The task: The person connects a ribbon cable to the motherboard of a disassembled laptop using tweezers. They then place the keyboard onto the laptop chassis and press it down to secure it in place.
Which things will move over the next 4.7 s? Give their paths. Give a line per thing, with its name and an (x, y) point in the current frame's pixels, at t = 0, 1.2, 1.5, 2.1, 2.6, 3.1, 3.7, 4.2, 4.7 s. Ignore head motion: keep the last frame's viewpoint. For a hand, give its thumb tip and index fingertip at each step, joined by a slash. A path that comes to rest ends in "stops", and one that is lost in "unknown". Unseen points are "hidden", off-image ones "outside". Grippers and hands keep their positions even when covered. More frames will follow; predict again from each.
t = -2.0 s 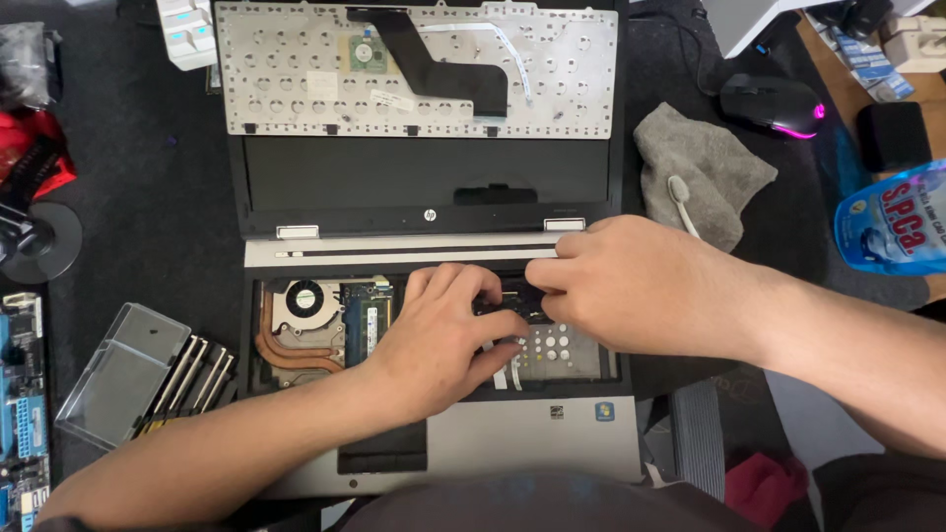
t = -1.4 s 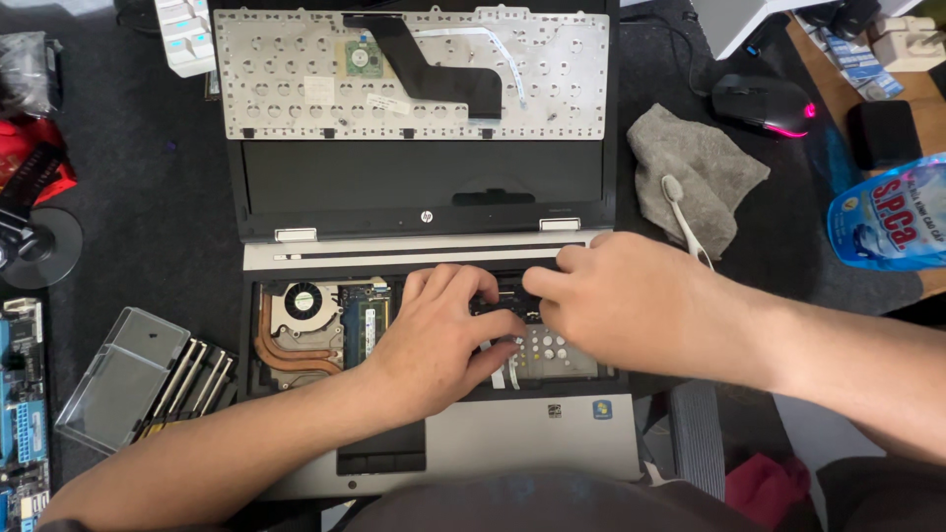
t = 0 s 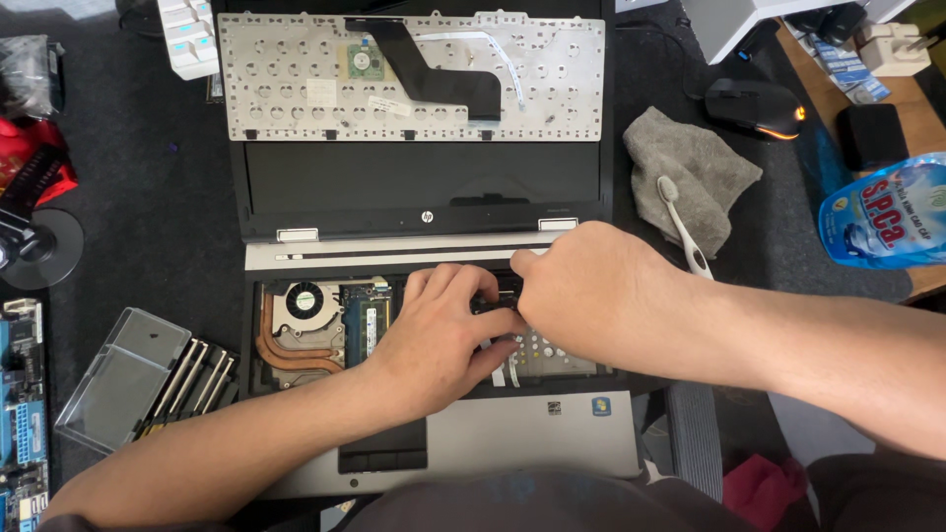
narrow white ribbon cable: (513, 369) (513, 369) (512, 369) (513, 370) (512, 368) (515, 359) (515, 359) (515, 359) (514, 347)
left hand: (508, 345)/(500, 338) (506, 344)/(501, 336) (506, 344)/(507, 321) (506, 344)/(506, 326) (513, 345)/(512, 328) (557, 435)/(557, 381) (491, 452)/(510, 426) (459, 417)/(450, 402) (529, 457)/(540, 423)
right hand: (548, 304)/(566, 307) (567, 306)/(575, 317) (568, 302)/(577, 306) (574, 296)/(591, 304) (571, 297)/(564, 303) (574, 305)/(567, 303) (567, 303)/(560, 300) (562, 302)/(555, 295) (581, 299)/(568, 297)

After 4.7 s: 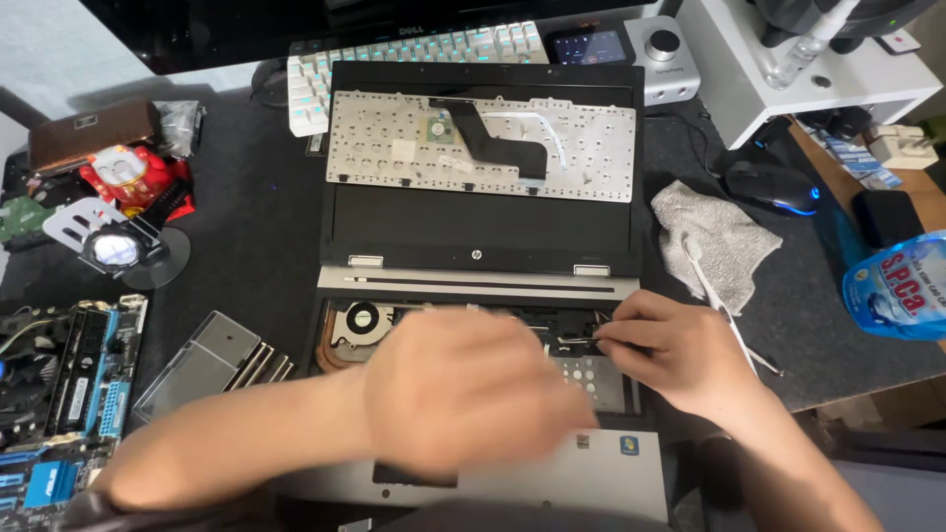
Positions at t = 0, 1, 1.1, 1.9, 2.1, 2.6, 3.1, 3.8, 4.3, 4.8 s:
black metal tweezers: (582, 340) (690, 355) (689, 356) (687, 359) (688, 360) (718, 444) hidden hidden (700, 395) (673, 365)
tiny white connector clip: hidden (658, 338) (667, 362) hidden hidden hidden hidden hidden hidden hidden
left hand: (568, 439)/(576, 420) (534, 345)/(536, 336) (538, 344)/(541, 338) (538, 347)/(537, 350) (538, 349)/(536, 350) (536, 348)/(535, 352) (534, 349)/(531, 344) stops
right hand: (612, 343)/(600, 342) (701, 355)/(693, 354) (697, 358)/(689, 352) (691, 359)/(689, 349) (696, 363)/(695, 352) (722, 464)/(701, 454) (670, 394)/(685, 384) (661, 433)/(679, 426) (706, 409)/(696, 392) (658, 373)/(666, 342)

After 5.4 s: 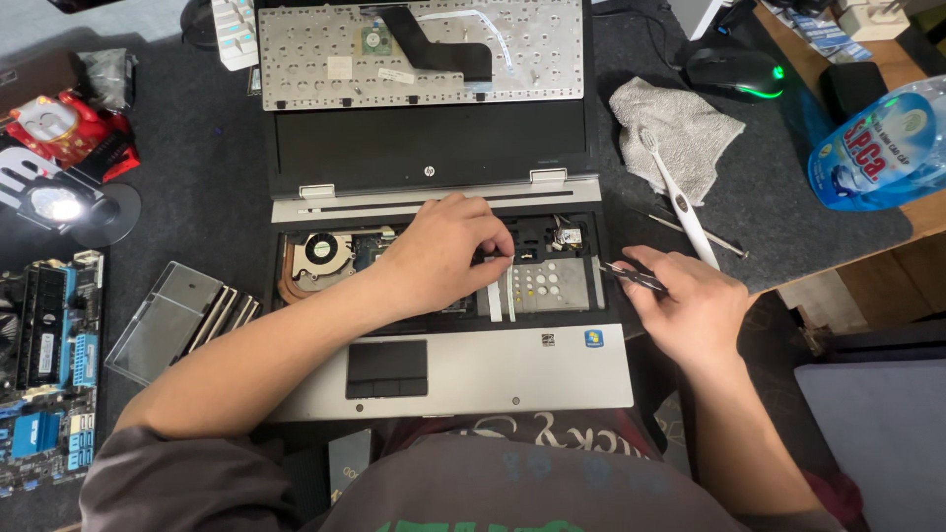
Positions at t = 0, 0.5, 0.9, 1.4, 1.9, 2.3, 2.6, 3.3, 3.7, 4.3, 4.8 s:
black metal tweezers: (636, 276) (636, 277) (636, 279) (635, 281) (633, 282) (651, 277) (595, 225) (547, 240) (543, 247) (558, 237) (540, 255)
right hand: (629, 267)/(632, 258) (627, 264)/(629, 259) (626, 262)/(628, 259) (624, 262)/(629, 260) (624, 265)/(626, 263) (625, 264)/(628, 257) (593, 238)/(590, 210) (555, 237)/(554, 241) (549, 247)/(550, 246) (566, 234)/(565, 239) (555, 252)/(557, 255)

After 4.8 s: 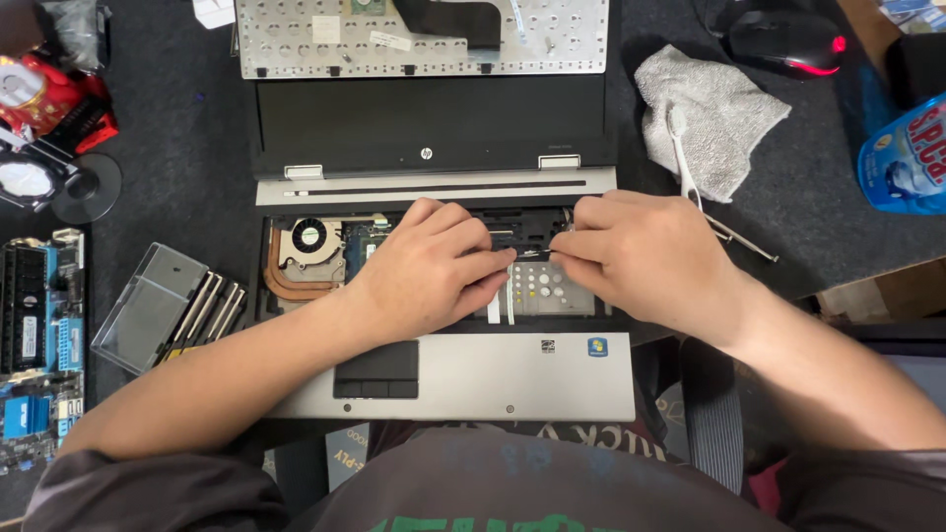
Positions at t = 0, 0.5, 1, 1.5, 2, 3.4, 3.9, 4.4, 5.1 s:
black metal tweezers: (544, 251) (544, 249) (542, 250) (545, 249) (545, 249) (662, 235) (665, 217) (635, 238) (635, 238)
left hand: (505, 271)/(503, 261) (503, 271)/(503, 262) (504, 270)/(505, 259) (502, 251)/(504, 246) (503, 258)/(506, 251) stops
right hand: (560, 249)/(563, 251) (564, 249)/(563, 246) (559, 250)/(558, 247) (559, 250)/(563, 250) (556, 248)/(571, 258) (666, 243)/(673, 224) (678, 246)/(681, 218) (657, 281)/(645, 271) (645, 285)/(643, 274)

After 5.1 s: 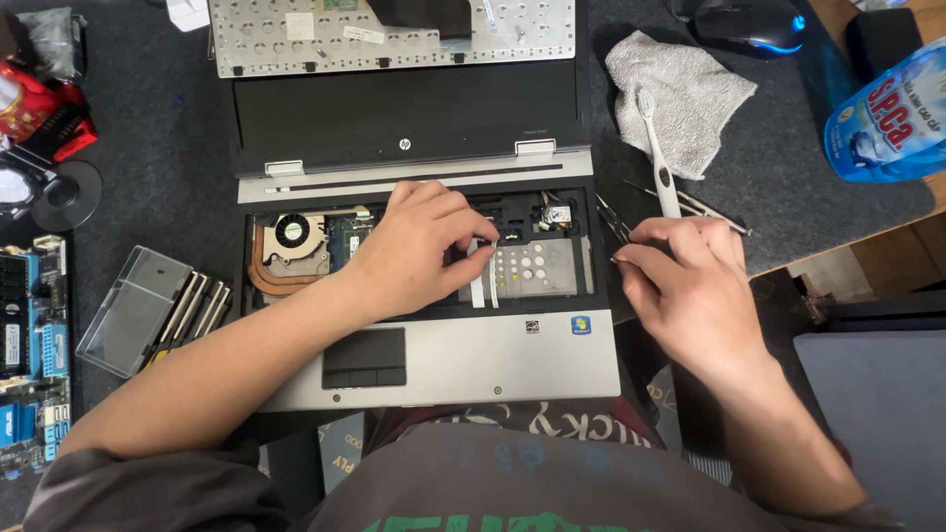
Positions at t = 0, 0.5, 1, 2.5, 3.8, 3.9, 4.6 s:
tiny white connector clip: (615, 260) (615, 253) (543, 220) (503, 230) stops
left hand: (485, 250)/(487, 242) (485, 252)/(480, 249) (485, 253)/(483, 247) (490, 228)/(485, 227) (481, 234)/(476, 233) stops
right hand: (626, 265)/(623, 254) (630, 254)/(627, 249) (554, 218)/(550, 216) (513, 222)/(513, 227) (506, 231)/(504, 227) stops

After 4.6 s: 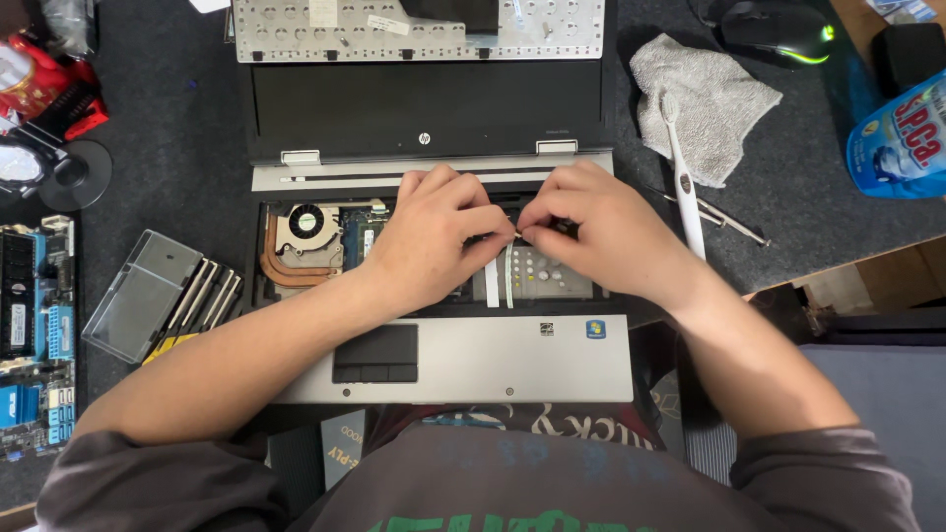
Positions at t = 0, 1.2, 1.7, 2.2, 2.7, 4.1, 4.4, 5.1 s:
black metal tweezers: hidden (618, 220) (550, 230) (542, 230) (541, 231) (535, 233) stops
left hand: (499, 235)/(490, 243) (510, 230)/(511, 233) (513, 233)/(508, 234) (512, 230)/(502, 236) (513, 232)/(504, 235) (505, 235)/(502, 234) (504, 233)/(500, 236) (506, 244)/(498, 243)
right hand: (530, 233)/(527, 230) (645, 238)/(625, 212) (566, 229)/(564, 221) (556, 225)/(565, 224) (553, 221)/(568, 231) (557, 211)/(572, 245) stops

